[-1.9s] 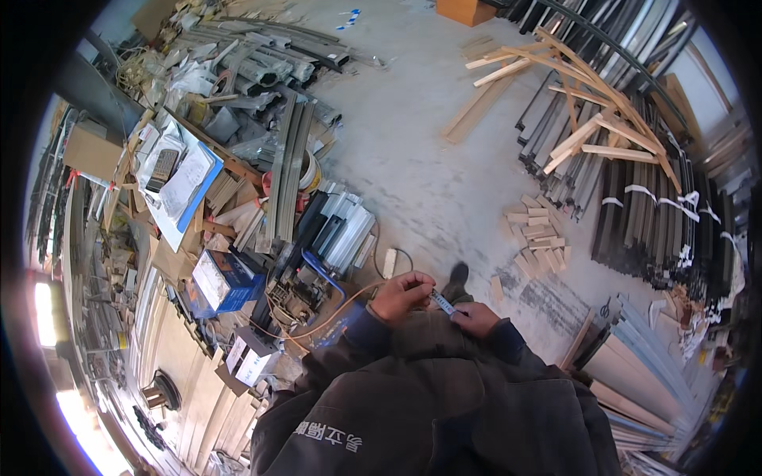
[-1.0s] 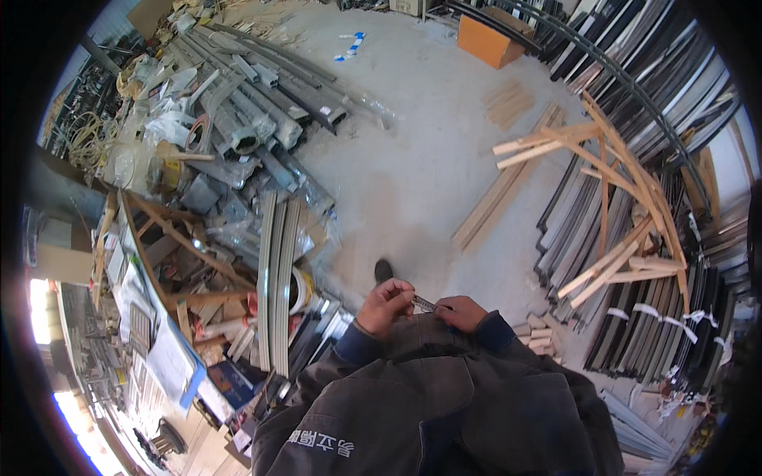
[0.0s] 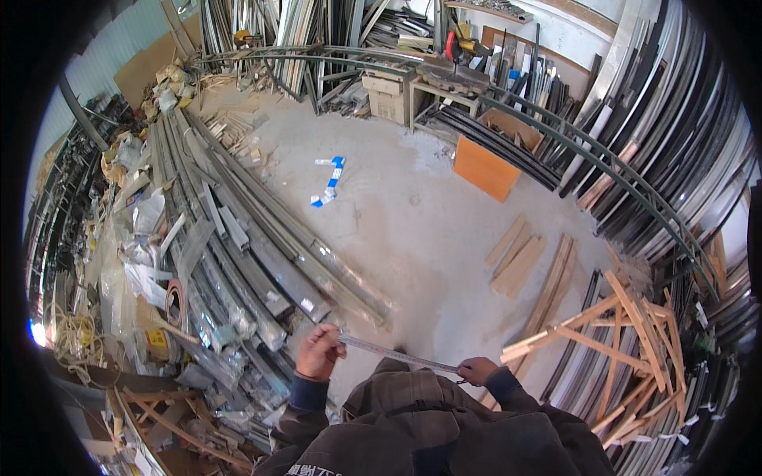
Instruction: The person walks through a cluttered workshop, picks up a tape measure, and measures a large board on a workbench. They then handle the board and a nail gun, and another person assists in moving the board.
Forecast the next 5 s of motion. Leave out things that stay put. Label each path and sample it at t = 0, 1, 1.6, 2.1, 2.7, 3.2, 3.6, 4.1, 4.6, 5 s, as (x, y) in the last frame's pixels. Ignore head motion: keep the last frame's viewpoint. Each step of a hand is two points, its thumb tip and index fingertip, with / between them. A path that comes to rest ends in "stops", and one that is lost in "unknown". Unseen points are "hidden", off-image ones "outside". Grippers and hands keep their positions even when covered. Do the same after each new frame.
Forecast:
blue tape measure: (464, 372) (384, 118) (387, 73) (387, 58) (378, 64) stops
left hand: (333, 335)/(335, 332) (375, 132)/(376, 137) (388, 81)/(387, 75) (389, 68)/(388, 67) (380, 72)/(374, 73) (373, 79)/(373, 74) (376, 75)/(372, 75) (382, 79)/(380, 82) (372, 73)/(372, 74) (374, 72)/(374, 75)
right hand: (457, 370)/(459, 373) (383, 129)/(382, 134) (392, 84)/(388, 88) (405, 79)/(403, 84) (429, 113)/(428, 120) (390, 88)/(387, 91) (388, 80)/(389, 86) (387, 81)/(389, 88) (389, 79)/(388, 83) (385, 88)/(384, 93)

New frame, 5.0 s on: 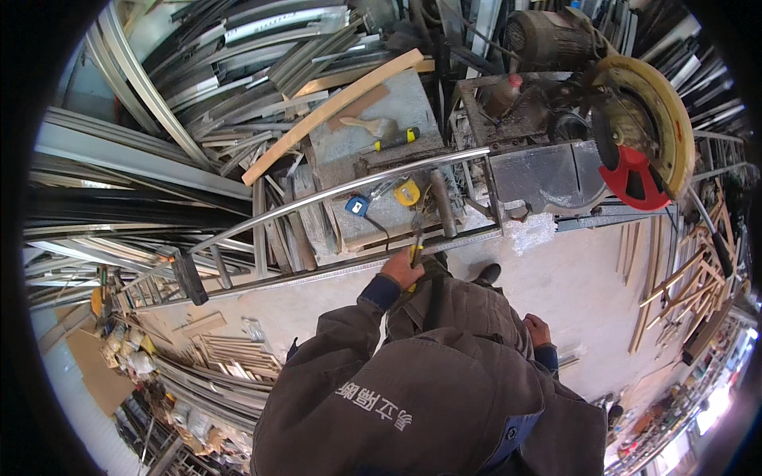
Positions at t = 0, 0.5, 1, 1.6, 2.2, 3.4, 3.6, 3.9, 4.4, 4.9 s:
pair of yellow and black utility knives: (414, 256) (521, 275) (603, 287) (648, 293) (678, 402) (665, 364) (667, 369) (670, 376) (674, 384) (675, 393)
left hand: (421, 268)/(411, 257) (503, 279)/(496, 262) (509, 259)/(497, 252) (641, 286)/(639, 277) (671, 394)/(675, 392) (662, 361)/(663, 355) (658, 364)/(659, 358) (668, 372)/(670, 367) (672, 381)/(674, 376) (673, 379)/(673, 375)
right hand: (525, 320)/(524, 320) (540, 338)/(536, 338) (512, 357)/(509, 355) (579, 380)/(577, 374) (592, 395)/(590, 391) (620, 419)/(619, 416) (628, 419)/(627, 416) (635, 414)/(634, 412) (640, 412)/(639, 411) (651, 418)/(651, 416)

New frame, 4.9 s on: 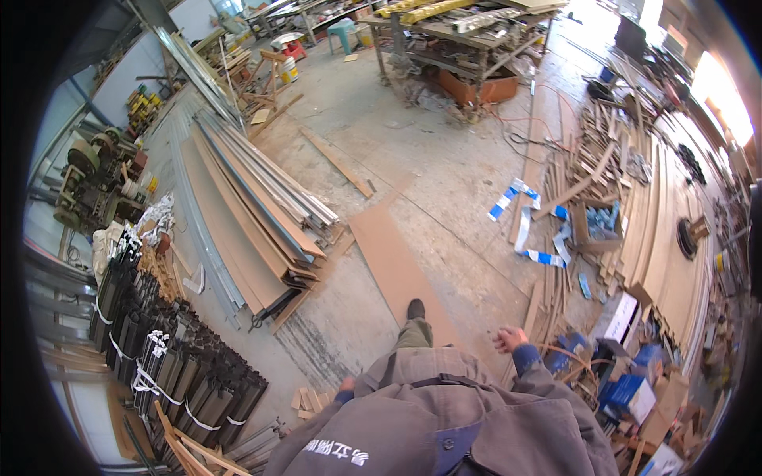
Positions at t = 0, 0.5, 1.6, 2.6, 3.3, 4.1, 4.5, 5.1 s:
pair of yellow and black utility knives: (370, 336) (386, 210) (450, 112) (513, 53) (537, 32) (536, 22) (547, 13) (551, 0)
left hand: (361, 379)/(355, 381) (388, 210)/(380, 208) (452, 112)/(445, 113) (515, 54)/(510, 54) (537, 32)/(534, 32) (536, 21)/(534, 22) (547, 12)/(545, 13) (550, 0)/outside
right hand: (500, 334)/(496, 335) (506, 308)/(504, 312) (539, 185)/(537, 188) (566, 104)/(564, 106) (564, 113)/(563, 117) (563, 77)/(561, 79) (567, 72)/(565, 74) (579, 73)/(577, 74)

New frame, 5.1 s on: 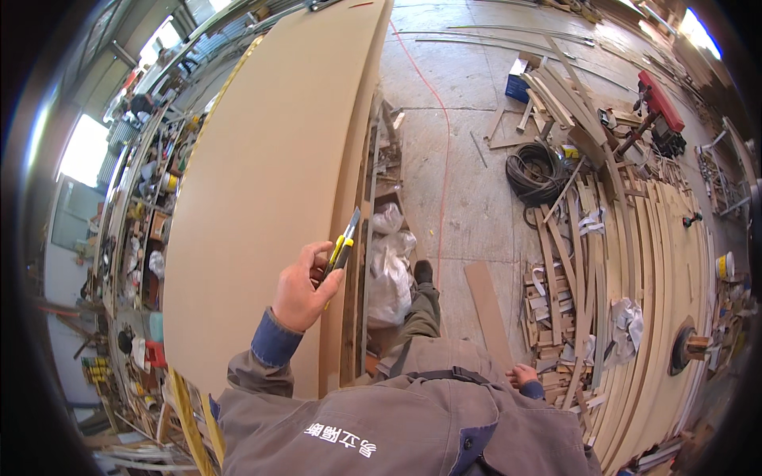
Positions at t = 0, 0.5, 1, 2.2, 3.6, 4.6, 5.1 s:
pair of yellow and black utility knives: (342, 249) (398, 153) (427, 121) (430, 19) outside outside outside
left hand: (339, 275)/(328, 248) (391, 149)/(387, 135) (426, 106)/(418, 102) (431, 12)/(431, 17) outside outside outside
right hand: (515, 369)/(510, 368) (510, 297)/(507, 297) (513, 245)/(515, 250) (508, 67)/(507, 72) (467, 9)/(470, 13) outside outside

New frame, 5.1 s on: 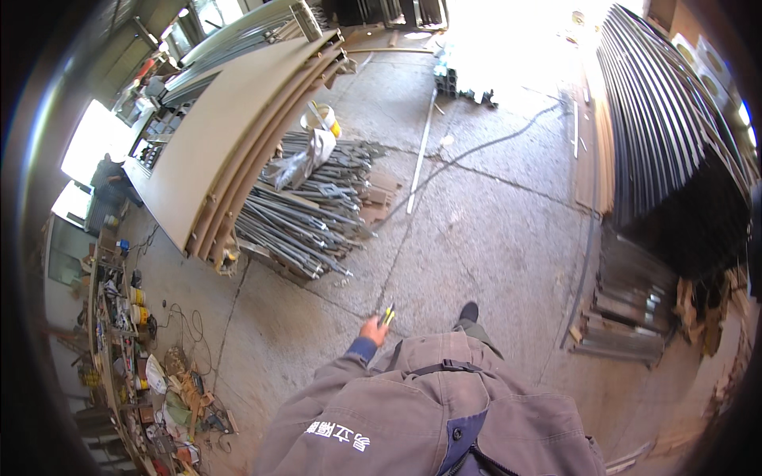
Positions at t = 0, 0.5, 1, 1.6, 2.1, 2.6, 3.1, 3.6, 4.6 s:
pair of yellow and black utility knives: (386, 318) (392, 272) (412, 106) (403, 57) (387, 42) (363, 58) (317, 90) hidden hidden
left hand: (386, 326)/(382, 326) (395, 268)/(388, 272) (412, 101)/(410, 105) (403, 50)/(399, 54) (386, 40)/(379, 44) (423, 107)/(425, 116) (416, 82)/(423, 87) (433, 97)/(438, 101) (475, 132)/(476, 131)
right hand: (511, 389)/(513, 388) (529, 179)/(525, 181) (519, 168)/(518, 170) (439, 52)/(438, 58) (386, 39)/(386, 47) (360, 54)/(363, 59) (358, 74)/(363, 76) (383, 60)/(389, 61) (394, 126)/(393, 127)

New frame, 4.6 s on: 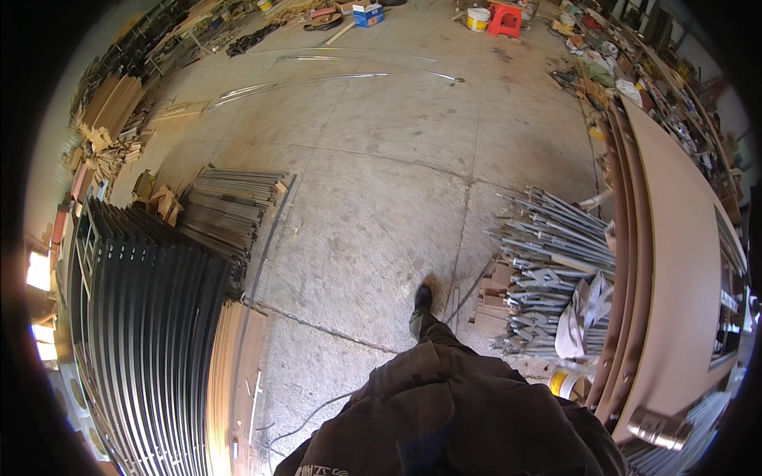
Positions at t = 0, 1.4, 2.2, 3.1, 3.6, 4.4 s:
left hand: (382, 358)/(381, 364) (329, 141)/(326, 146) (359, 71)/(356, 77) (378, 32)/(375, 38) (397, 18)/(395, 21) (392, 9)/(389, 13)
right hand: (490, 368)/(491, 371) (434, 157)/(437, 161) (447, 87)/(445, 89) (449, 18)/(446, 20) (448, 31)/(447, 33) (457, 6)/(456, 6)

